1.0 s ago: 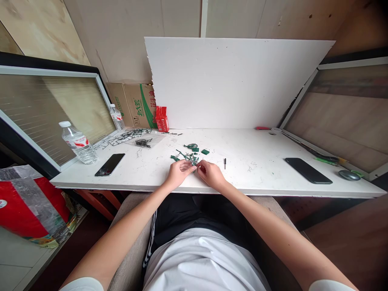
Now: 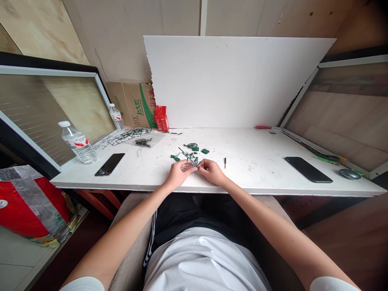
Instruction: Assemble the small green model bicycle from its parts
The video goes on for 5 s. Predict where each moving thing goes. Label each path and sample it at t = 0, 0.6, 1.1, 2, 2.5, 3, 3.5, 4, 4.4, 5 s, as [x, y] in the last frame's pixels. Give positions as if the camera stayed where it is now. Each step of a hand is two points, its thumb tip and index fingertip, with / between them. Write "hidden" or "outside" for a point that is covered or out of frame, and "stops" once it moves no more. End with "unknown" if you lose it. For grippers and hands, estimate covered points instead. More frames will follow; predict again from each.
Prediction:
green model bicycle frame with front wheel: [192, 159] [192, 162] [192, 160] [190, 163] [192, 162] [191, 160] [187, 159] [192, 162] [191, 160] [175, 154]
left hand: [199, 170]/[194, 165] [199, 171]/[195, 165] [195, 165]/[191, 164] [186, 164]/[191, 165] [190, 161]/[189, 166] [191, 160]/[190, 161] [189, 160]/[187, 159] [190, 163]/[189, 161] [187, 159]/[185, 158] [172, 152]/[170, 152]
right hand: [198, 168]/[200, 169] [199, 168]/[200, 168] [198, 163]/[200, 168] [201, 158]/[200, 154] [204, 156]/[202, 159] [203, 158]/[202, 160] [205, 161]/[201, 158] [207, 154]/[202, 155] [207, 157]/[205, 157] [202, 158]/[196, 154]

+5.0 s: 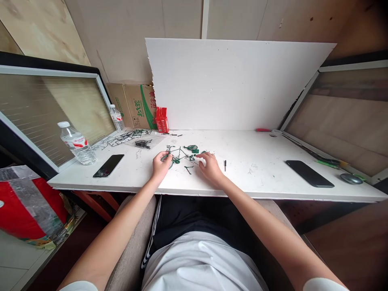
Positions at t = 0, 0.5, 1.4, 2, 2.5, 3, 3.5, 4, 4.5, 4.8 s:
green model bicycle frame with front wheel: [175, 156] [175, 156] [177, 157] [184, 165] stops
left hand: [172, 154]/[170, 154] [172, 154]/[170, 153] [175, 156]/[172, 155] [186, 164]/[181, 163] stops
right hand: [202, 161]/[196, 156] [198, 155]/[194, 156] [197, 156]/[193, 156] [200, 157]/[201, 160] [195, 161]/[193, 160] [196, 162]/[196, 160] [195, 162]/[195, 160] [196, 162]/[195, 159] [192, 168]/[193, 160] [192, 167]/[191, 160]

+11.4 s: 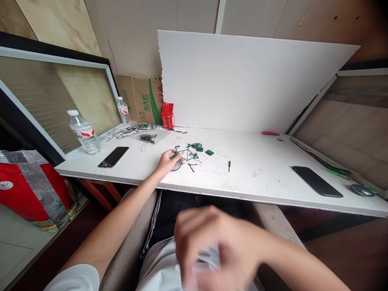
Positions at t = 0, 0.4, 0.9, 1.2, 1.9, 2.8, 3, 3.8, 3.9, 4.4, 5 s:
green model bicycle frame with front wheel: [184, 158] [171, 153] [168, 153] stops
left hand: [184, 152]/[180, 154] [172, 148]/[170, 152] [166, 152]/[163, 155] [166, 152]/[162, 155] [191, 164]/[192, 162] [195, 170]/[196, 172] [195, 170]/[195, 172] [196, 169]/[196, 172] [196, 170]/[196, 172] [194, 168]/[196, 165] [192, 167]/[196, 169]

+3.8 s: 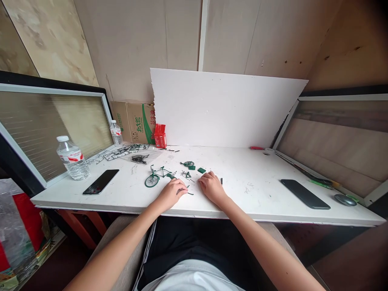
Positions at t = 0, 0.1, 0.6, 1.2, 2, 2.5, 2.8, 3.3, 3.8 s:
thin V-shaped green bicycle stay: [186, 190] [186, 190] [187, 190] [185, 191] [184, 190] [188, 192] [189, 192] [181, 183] [181, 182]
left hand: [187, 190]/[188, 193] [187, 190]/[188, 193] [186, 189]/[188, 185] [183, 188]/[188, 189] [182, 191]/[187, 184] [184, 191]/[185, 195] [182, 191]/[184, 195] [182, 178]/[180, 185] [182, 178]/[180, 185]

